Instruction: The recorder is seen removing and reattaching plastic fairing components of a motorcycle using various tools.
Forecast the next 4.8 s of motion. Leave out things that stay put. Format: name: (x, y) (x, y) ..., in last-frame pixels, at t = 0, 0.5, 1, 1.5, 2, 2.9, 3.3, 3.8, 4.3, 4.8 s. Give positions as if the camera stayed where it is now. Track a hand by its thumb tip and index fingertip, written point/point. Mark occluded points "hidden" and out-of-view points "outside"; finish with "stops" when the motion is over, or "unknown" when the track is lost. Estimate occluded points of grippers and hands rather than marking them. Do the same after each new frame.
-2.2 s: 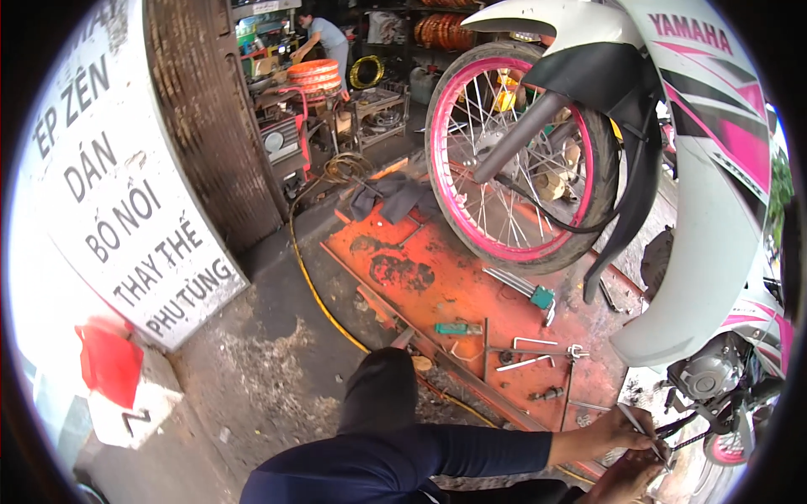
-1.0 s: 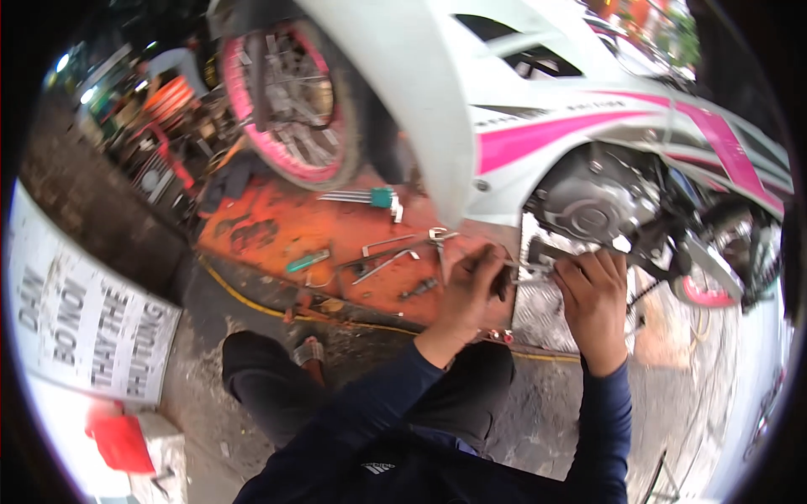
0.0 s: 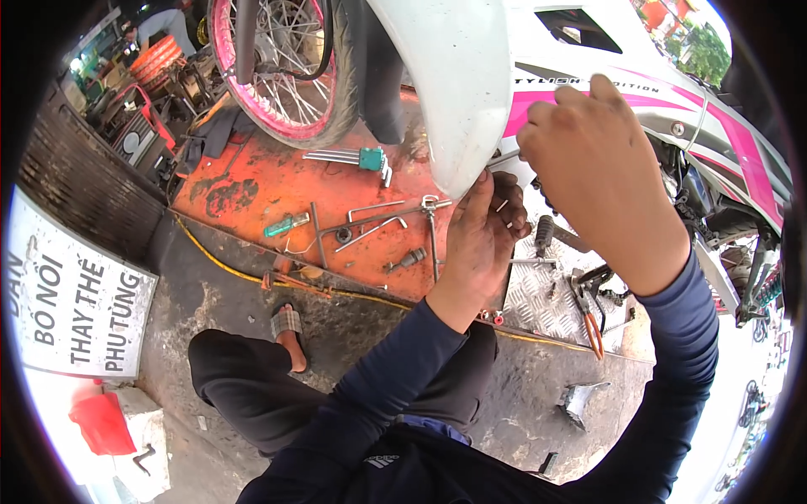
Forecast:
long silver hex key: (504, 157) (512, 150) (531, 182) (534, 198) (533, 202) (536, 277) stops
silver L-shaped hex key: (375, 207) (375, 207) (375, 207) (375, 207) (375, 207) (375, 207) (375, 207) (405, 199) (457, 394) (562, 338)
left hand: (483, 174)/(509, 185) (481, 170)/(505, 171) (483, 173)/(504, 168) (485, 176)/(502, 175) (488, 174)/(505, 176) (349, 246)/(345, 239) (318, 215)/(317, 212) (393, 217)/(388, 219) (470, 312)/(465, 301) (475, 291)/(478, 284)
right hand: (542, 153)/(549, 157) (549, 147)/(562, 142) (586, 211)/(589, 201) (593, 237)/(602, 212) (580, 251)/(590, 228) (544, 302)/(548, 294) (514, 314)/(514, 308) (496, 331)/(507, 313) (463, 374)/(469, 374) (563, 336)/(569, 330)

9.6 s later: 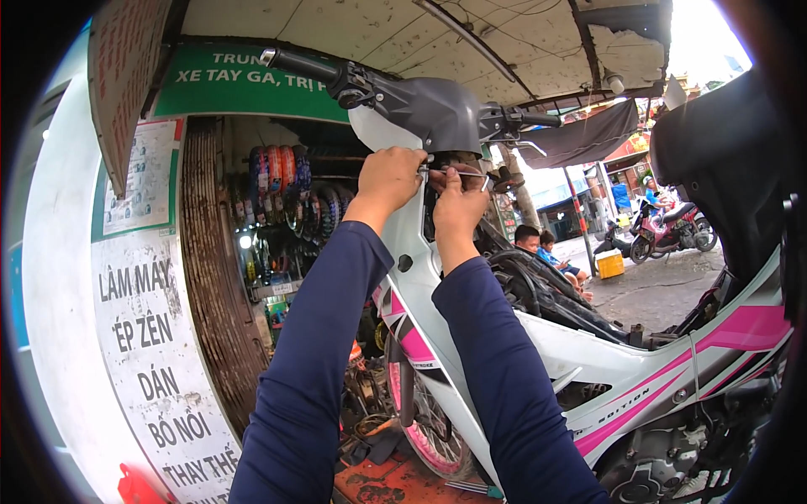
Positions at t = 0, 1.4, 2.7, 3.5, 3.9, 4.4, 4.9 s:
right hand: (451, 168)/(454, 166) (452, 167)/(451, 168) (443, 164)/(441, 165) (480, 173)/(485, 169) (475, 170)/(482, 184) (492, 182)/(475, 161) (486, 181)/(464, 167)

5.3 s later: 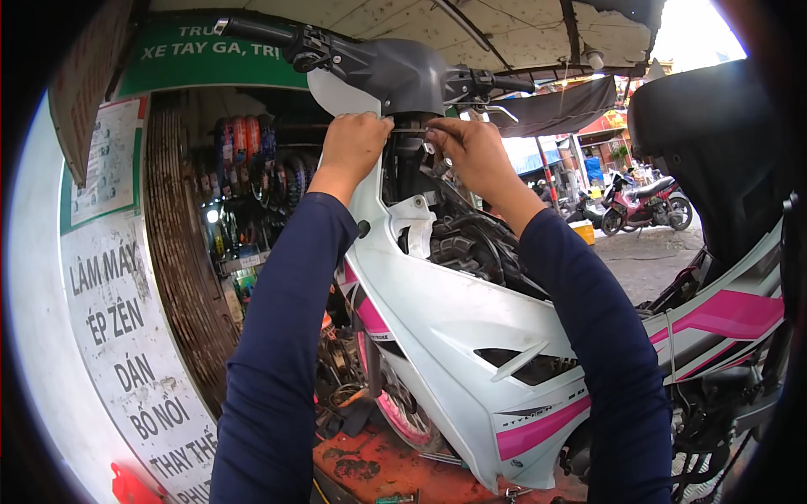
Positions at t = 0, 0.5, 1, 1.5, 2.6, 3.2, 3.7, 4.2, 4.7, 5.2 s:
silver L-shaped hex key: (411, 130) (404, 130) (405, 129) (399, 134) hidden hidden hidden outside outside outside
left hand: (386, 127)/(383, 132) (384, 126)/(382, 126) (381, 123)/(380, 128) (381, 128)/(380, 115) (655, 398)/(655, 387) outside outside outside outside outside
right hand: (433, 135)/(430, 125) (432, 144)/(423, 132) (428, 137)/(423, 132) (456, 204)/(466, 155) unknown

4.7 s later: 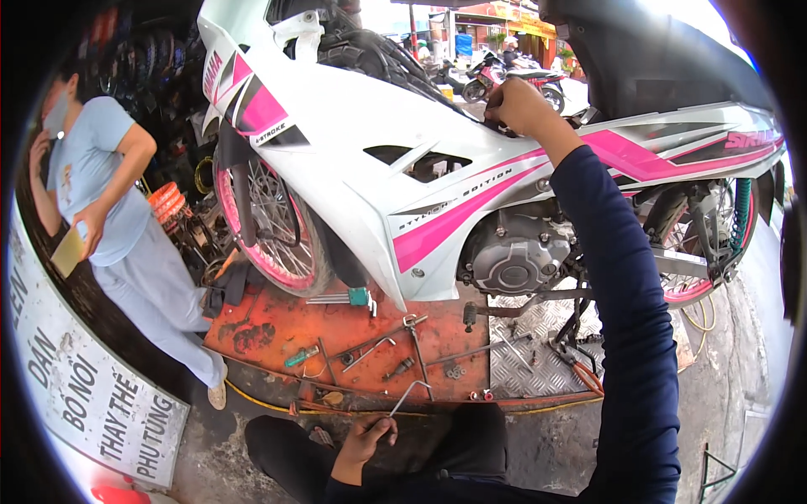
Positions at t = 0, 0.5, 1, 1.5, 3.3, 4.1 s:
left hand: (390, 420)/(398, 429) (382, 420)/(386, 427) (352, 403)/(339, 417) (403, 385)/(394, 377) (387, 395)/(382, 384) outside/(304, 495)
right hand: (491, 115)/(495, 110) (517, 81)/(520, 85) (490, 391)/(494, 381) (504, 426)/(507, 431) unknown

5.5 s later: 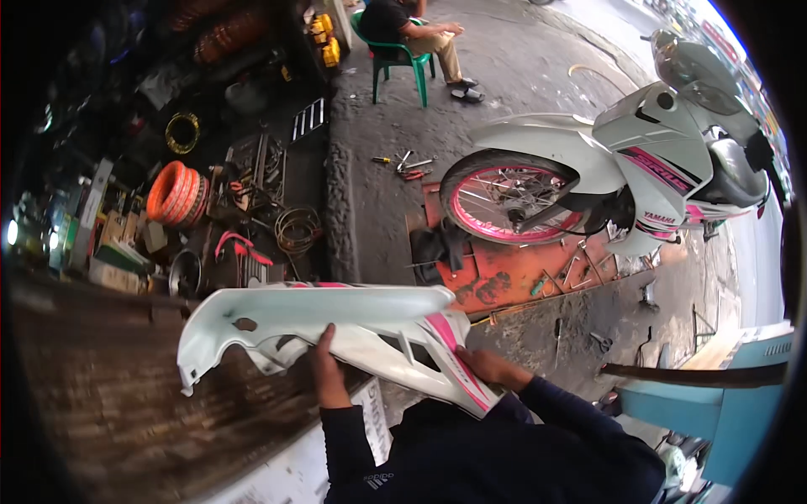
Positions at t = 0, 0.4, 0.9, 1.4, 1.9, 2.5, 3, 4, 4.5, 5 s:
white and pink Yamaha fairing panel: (347, 330) (279, 138) (390, 24) (550, 27) (607, 92) (589, 118) (560, 104) (592, 151) (581, 125) (592, 118)
left hand: (336, 328)/(337, 320) (275, 147)/(279, 145) (370, 22)/(377, 23) (524, 26)/(544, 31) (587, 73)/(596, 86) (661, 174)/(655, 182) (656, 192)/(647, 200) (656, 193)/(630, 196) (638, 171)/(621, 174) (641, 150)/(631, 149)
right hand: (464, 348)/(471, 366) (366, 197)/(375, 213) (393, 59)/(427, 41) (505, 42)/(554, 47) (563, 65)/(586, 97) (586, 96)/(581, 113) (568, 88)/(547, 89) (591, 132)/(571, 139) (575, 106)/(557, 117) (570, 99)/(555, 113)

